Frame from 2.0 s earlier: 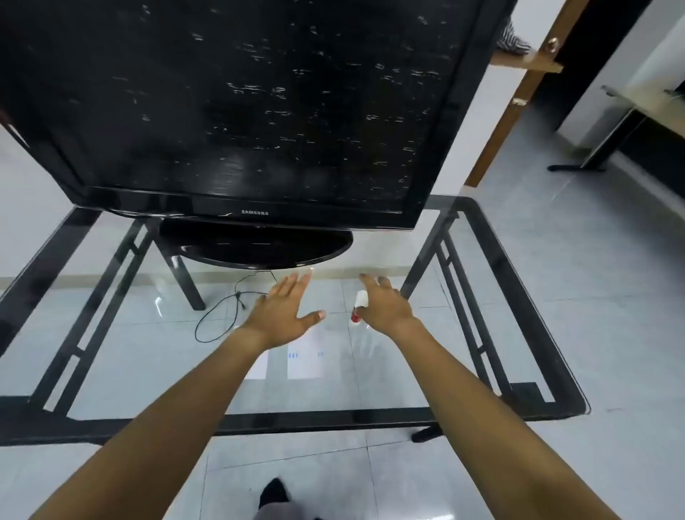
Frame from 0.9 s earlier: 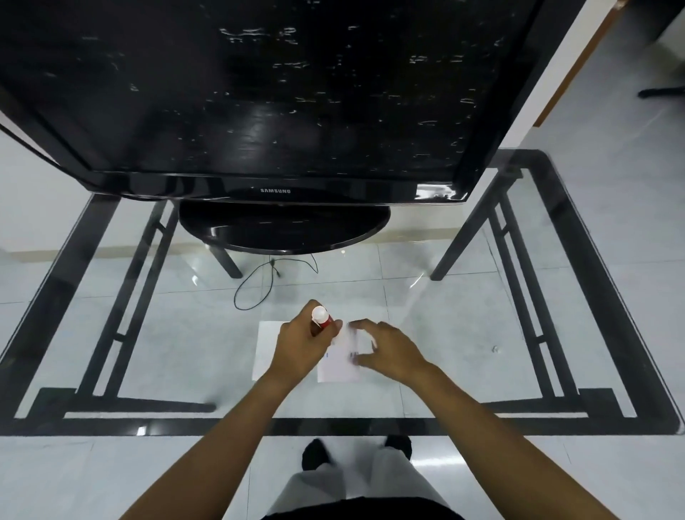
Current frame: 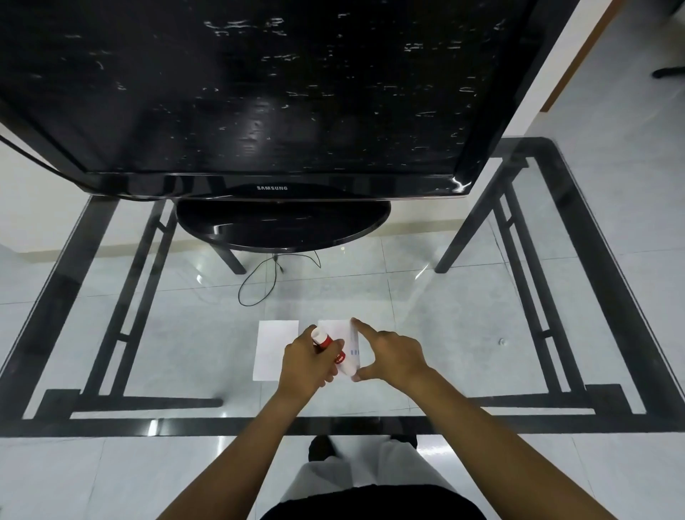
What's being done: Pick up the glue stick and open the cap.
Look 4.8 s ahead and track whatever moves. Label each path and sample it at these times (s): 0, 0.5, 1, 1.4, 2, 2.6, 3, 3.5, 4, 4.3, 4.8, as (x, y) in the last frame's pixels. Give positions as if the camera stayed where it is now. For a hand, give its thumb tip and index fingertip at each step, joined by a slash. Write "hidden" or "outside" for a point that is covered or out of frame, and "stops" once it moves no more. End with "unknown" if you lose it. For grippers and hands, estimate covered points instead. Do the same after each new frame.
red and white glue stick: (331, 350) (327, 326) (309, 319) (311, 323) (307, 366) (307, 361) (284, 353) (306, 357) (304, 355) (315, 370) (317, 368)
left hand: (339, 340)/(332, 348) (338, 322)/(327, 332) (321, 316)/(307, 327) (321, 321)/(305, 327) (318, 366)/(300, 372) (317, 358)/(302, 365) (280, 345)/(284, 354) (287, 349)/(296, 361) (298, 351)/(306, 354) (317, 379)/(311, 375) (320, 375)/(311, 374)
right hand: (349, 372)/(357, 315) (350, 376)/(357, 316) (352, 377)/(357, 316) (352, 378)/(357, 317) (351, 377)/(357, 316) (351, 378)/(357, 316) (351, 374)/(355, 313) (339, 329)/(317, 335) (344, 329)/(314, 334) (334, 339)/(326, 343) (357, 333)/(336, 331)

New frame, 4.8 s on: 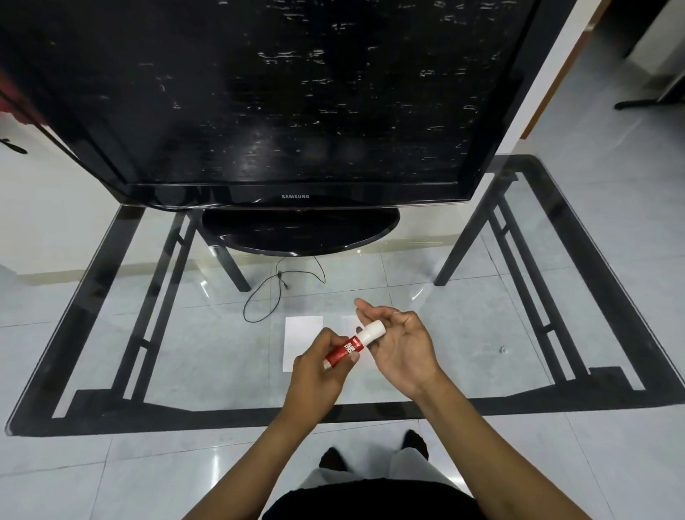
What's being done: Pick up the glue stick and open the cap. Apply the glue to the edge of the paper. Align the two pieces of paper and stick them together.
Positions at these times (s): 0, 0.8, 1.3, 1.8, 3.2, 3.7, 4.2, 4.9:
red and white glue stick: (354, 344) (377, 343) (376, 316) (418, 288) (424, 285) stops
paper slip with blue marks: (364, 337) (364, 337) (364, 337) (364, 337) (363, 342) (326, 347) (302, 338) (300, 339)
left hand: (357, 352)/(348, 351) (383, 350)/(373, 349) (374, 325)/(371, 329) (362, 328)/(360, 324) (350, 331)/(348, 331) (314, 344)/(317, 347) (280, 336)/(282, 327) (277, 336)/(281, 317)
right hand: (387, 313)/(370, 311) (410, 288)/(375, 306) (383, 314)/(377, 294) (408, 297)/(416, 291) (385, 330)/(375, 330) (347, 352)/(346, 343) (324, 341)/(324, 334) (326, 344)/(324, 343)

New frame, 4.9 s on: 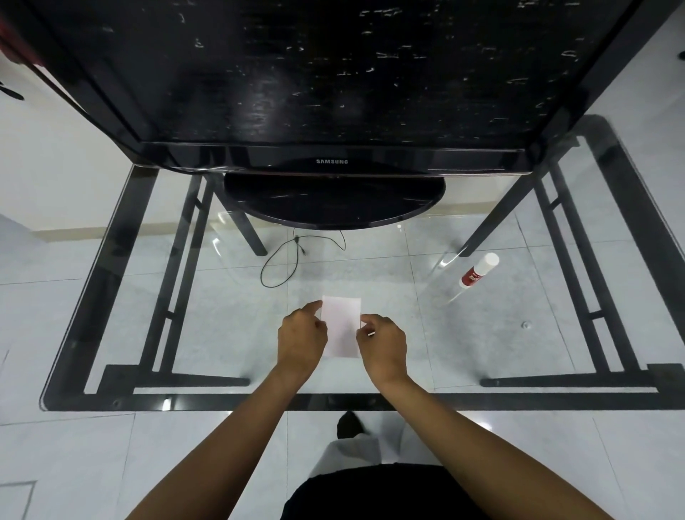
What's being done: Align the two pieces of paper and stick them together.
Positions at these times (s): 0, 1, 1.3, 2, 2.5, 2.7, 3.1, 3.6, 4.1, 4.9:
left hand: (314, 320)/(316, 299) (313, 319)/(318, 306) (310, 322)/(318, 304) (310, 324)/(316, 306) (314, 322)/(329, 290) (314, 323)/(327, 294) (292, 355)/(313, 320) (280, 410)/(305, 377) (305, 364)/(326, 345) (308, 387)/(328, 343)
right hand: (367, 331)/(363, 329) (366, 329)/(364, 315) (368, 333)/(364, 315) (365, 312)/(370, 318) (364, 295)/(373, 292) (360, 318)/(349, 309) (353, 314)/(345, 301) (360, 331)/(350, 312) (350, 386)/(337, 358) (372, 402)/(353, 367)

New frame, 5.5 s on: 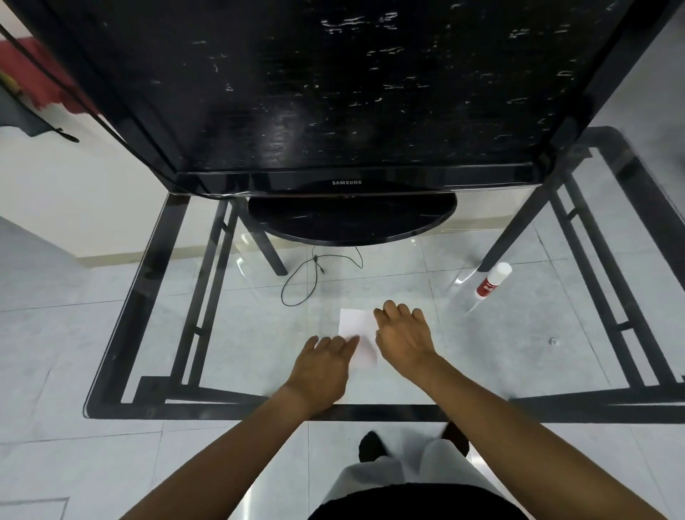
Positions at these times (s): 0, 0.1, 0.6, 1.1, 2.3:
left hand: (339, 364)/(353, 330) (348, 348)/(359, 313) (345, 327)/(351, 301) (351, 341)/(342, 309) (356, 379)/(349, 360)
right hand: (386, 333)/(383, 321) (387, 340)/(381, 317) (382, 335)/(380, 310) (386, 345)/(380, 307) (365, 347)/(361, 320)

